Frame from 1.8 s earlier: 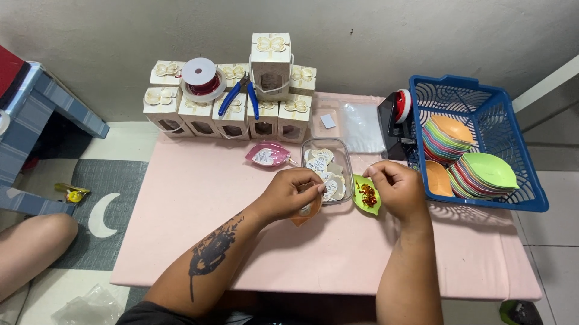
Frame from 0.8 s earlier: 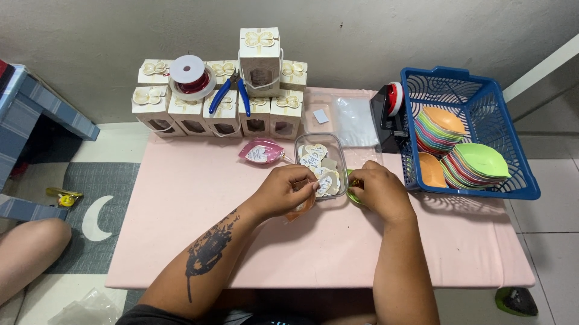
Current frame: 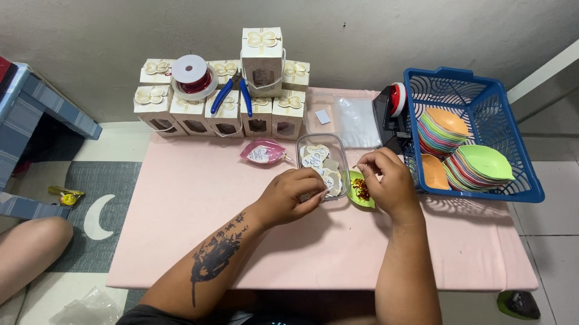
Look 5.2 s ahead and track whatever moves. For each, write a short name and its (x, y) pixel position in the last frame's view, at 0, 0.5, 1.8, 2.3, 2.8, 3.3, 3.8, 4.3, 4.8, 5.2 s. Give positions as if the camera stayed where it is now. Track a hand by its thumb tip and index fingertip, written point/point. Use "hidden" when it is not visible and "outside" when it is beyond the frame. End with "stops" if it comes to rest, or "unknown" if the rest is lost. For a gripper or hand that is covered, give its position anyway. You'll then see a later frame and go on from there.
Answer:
orange leaf-shaped dish in a clear bag: hidden hidden hidden (306, 207) (306, 207) (309, 202) (311, 204) (310, 203) (310, 198) (312, 196)
gold twist tie: (356, 167) (332, 179) (332, 184) (324, 179) (323, 179) (324, 175) (322, 177) (323, 179) hidden hidden
left hand: (324, 193)/(325, 194) (325, 184)/(324, 189) (325, 188)/(323, 193) (319, 180)/(321, 184) (319, 178)/(320, 181) (317, 173)/(321, 175) (317, 177)/(324, 179) (317, 178)/(325, 182) (317, 182)/(321, 185) (317, 178)/(320, 181)
right hand: (361, 166)/(361, 163) (335, 177)/(337, 178) (328, 179)/(332, 181) (324, 184)/(324, 174) (323, 179)/(325, 176) (330, 174)/(330, 177) (324, 177)/(326, 178) (323, 181)/(329, 177) (321, 184)/(323, 175) (322, 183)/(324, 174)

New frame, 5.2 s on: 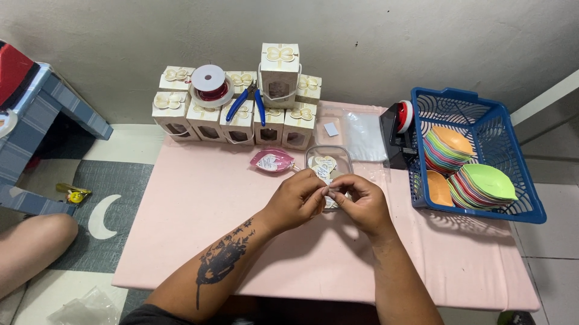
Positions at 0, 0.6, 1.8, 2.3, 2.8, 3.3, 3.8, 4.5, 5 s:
right hand: (328, 194)/(331, 185) (327, 194)/(331, 188) (333, 188)/(338, 193) (332, 186)/(331, 186) (329, 187)/(329, 187) (333, 186)/(334, 187) (331, 189)/(335, 190) (330, 189)/(336, 192) (331, 189)/(338, 193)

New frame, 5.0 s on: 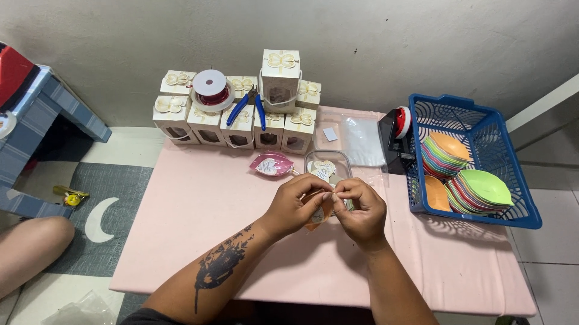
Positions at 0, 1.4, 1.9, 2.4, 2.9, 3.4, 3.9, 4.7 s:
orange leaf-shaped dish in a clear bag: (318, 213) (314, 214) (320, 209) (314, 216) (306, 220) (308, 220) (312, 216) (313, 215)

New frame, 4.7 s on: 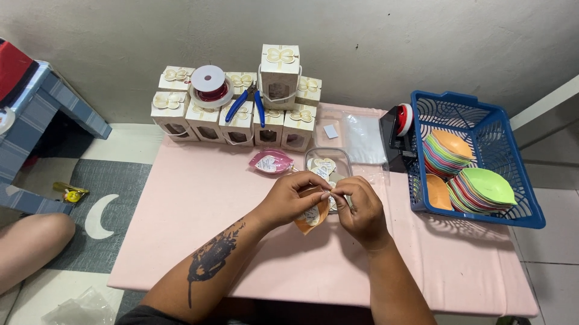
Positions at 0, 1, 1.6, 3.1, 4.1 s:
orange leaf-shaped dish in a clear bag: (311, 213) (308, 211) (297, 214) (314, 203) (281, 165)
left hand: (328, 197)/(330, 187) (322, 196)/(323, 174) (318, 192)/(322, 188) (324, 198)/(320, 186) (278, 181)/(281, 150)
right hand: (332, 191)/(335, 192) (328, 189)/(326, 186) (325, 198)/(324, 198) (337, 186)/(335, 187) (347, 181)/(342, 174)

